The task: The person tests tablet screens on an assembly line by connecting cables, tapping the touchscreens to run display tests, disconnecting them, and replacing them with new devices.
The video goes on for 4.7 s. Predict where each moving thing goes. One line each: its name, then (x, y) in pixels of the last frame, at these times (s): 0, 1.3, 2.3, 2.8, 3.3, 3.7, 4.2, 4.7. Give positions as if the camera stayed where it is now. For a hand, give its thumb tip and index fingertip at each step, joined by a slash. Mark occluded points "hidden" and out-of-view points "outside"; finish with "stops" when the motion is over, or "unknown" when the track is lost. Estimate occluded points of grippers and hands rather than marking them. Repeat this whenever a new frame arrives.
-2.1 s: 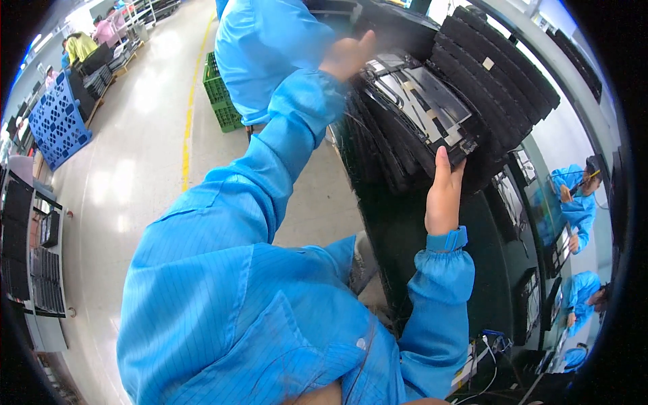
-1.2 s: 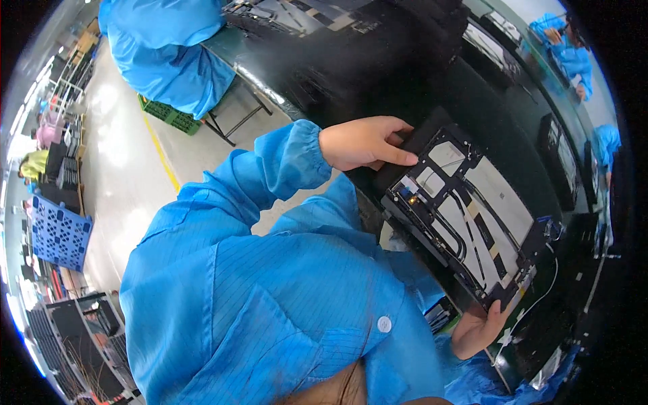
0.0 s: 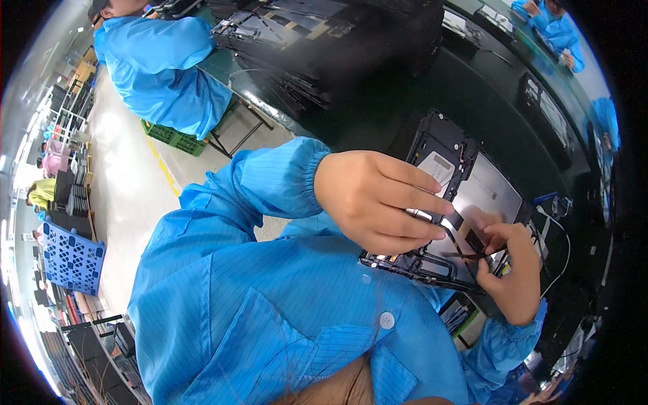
tablet screen assembly: (454, 206) (451, 228) (460, 191) (469, 170) stops
clear protective film: hidden hidden (460, 191) (469, 170) stops
left hand: (408, 234)/(417, 230) (423, 217)/(430, 219) (432, 149)/(405, 135) (479, 280)/(495, 270) (490, 248)/(497, 234) (520, 262)/(523, 254) (508, 242)/(506, 239) (508, 239)/(505, 237)
right hand: (487, 268)/(492, 237) (497, 276)/(504, 260) (513, 263)/(520, 246) (513, 252)/(517, 244) (535, 253)/(530, 250) (525, 257)/(522, 243) (527, 245)/(527, 241) (526, 244)/(526, 240)

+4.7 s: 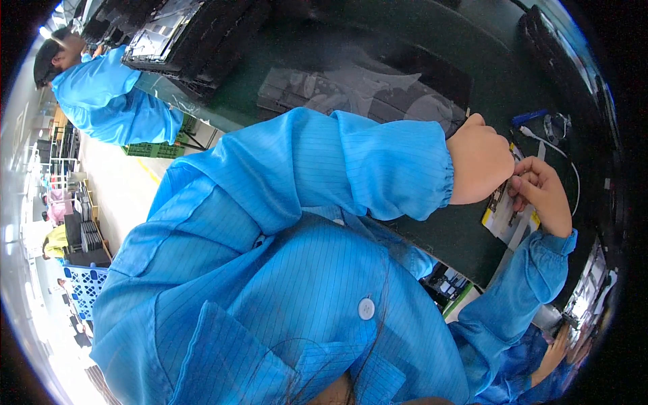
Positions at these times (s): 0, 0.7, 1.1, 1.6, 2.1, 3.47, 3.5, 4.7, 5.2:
tablet screen assembly: (367, 93) (367, 93) (367, 93) (388, 113) (383, 78) stops
clear protective film: (367, 93) (367, 93) (367, 93) (390, 112) hidden hidden hidden hidden hidden
left hand: (485, 176)/(482, 173) (485, 179)/(484, 173) (488, 181)/(486, 175) (419, 81)/(418, 45) (494, 160)/(496, 135) (486, 163)/(479, 157) (486, 163)/(480, 158) (489, 163)/(484, 155) (490, 167)/(488, 160)
right hand: (515, 180)/(515, 174) (505, 182)/(515, 172) (504, 182)/(517, 177) (498, 146)/(501, 118) (530, 162)/(527, 144) (527, 163)/(521, 155) (527, 163)/(521, 155) (517, 174)/(518, 155) (513, 175)/(516, 155)

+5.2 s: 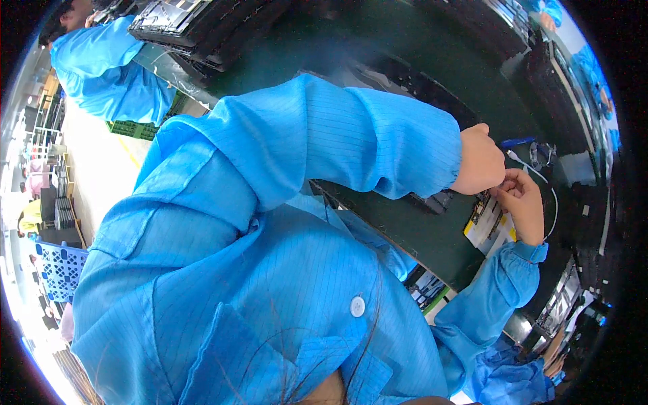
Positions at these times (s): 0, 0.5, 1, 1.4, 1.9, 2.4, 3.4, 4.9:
tablet screen assembly: (399, 89) (399, 89) (399, 89) (399, 89) (396, 136) (374, 118) (415, 102) (409, 104)
clear protective film: hidden hidden hidden hidden (396, 135) (380, 117) (423, 101) (415, 107)
left hand: (475, 183)/(474, 177) (477, 187)/(478, 179) (480, 187)/(478, 184) (483, 190)/(489, 183) (402, 88)/(415, 62) (327, 73)/(330, 55) (378, 7)/(399, 34) (358, 13)/(378, 31)
right hand: (495, 193)/(500, 176) (495, 192)/(499, 176) (496, 193)/(500, 178) (494, 191)/(499, 177) (519, 188)/(517, 187) (519, 188)/(518, 191) (532, 184)/(526, 186) (153, 348)/(85, 279)

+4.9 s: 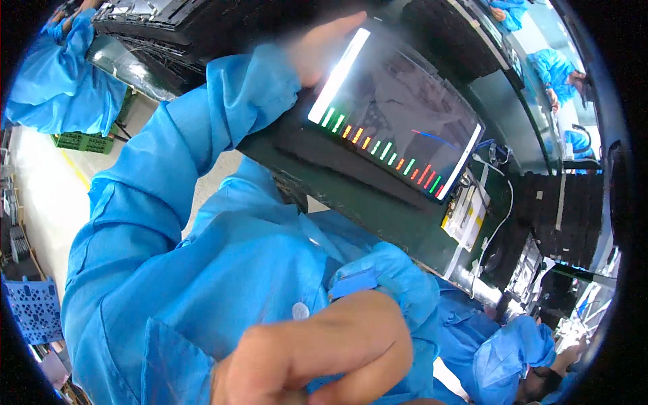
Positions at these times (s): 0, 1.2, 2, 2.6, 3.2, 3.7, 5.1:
tablet screen assembly: (397, 113) (415, 113) (416, 114) (417, 122) (421, 121) (407, 117) (409, 119)
clear protective film: (397, 113) (403, 113) (406, 113) (410, 118) (424, 118) (415, 116) (418, 120)
left hand: (351, 19)/(367, 39) (379, 18)/(398, 43) (384, 21)/(402, 48) (407, 34)/(415, 57) (385, 82)/(408, 72) (378, 26)/(390, 43) (406, 71)/(401, 65)
right hand: outside (388, 172)/(387, 169) (430, 58)/(428, 53) (409, 49)/(405, 34) (488, 157)/(490, 128) (460, 125)/(451, 107) (450, 124)/(459, 108)

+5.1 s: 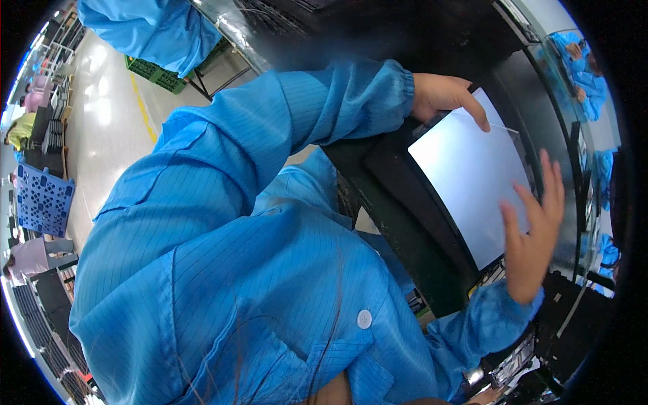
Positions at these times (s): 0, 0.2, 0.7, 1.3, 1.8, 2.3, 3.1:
clear protective film: (481, 182) (482, 185) (544, 284) (510, 228) (464, 191) (472, 176) (474, 180)
left hand: (487, 132)/(484, 124) (485, 138)/(480, 123) (494, 128)/(479, 114) (508, 108)/(498, 128) (499, 95)/(497, 118) (492, 77)/(502, 118) (489, 81)/(495, 112)
right hand: (508, 198)/(521, 186) (480, 179)/(492, 164) unknown

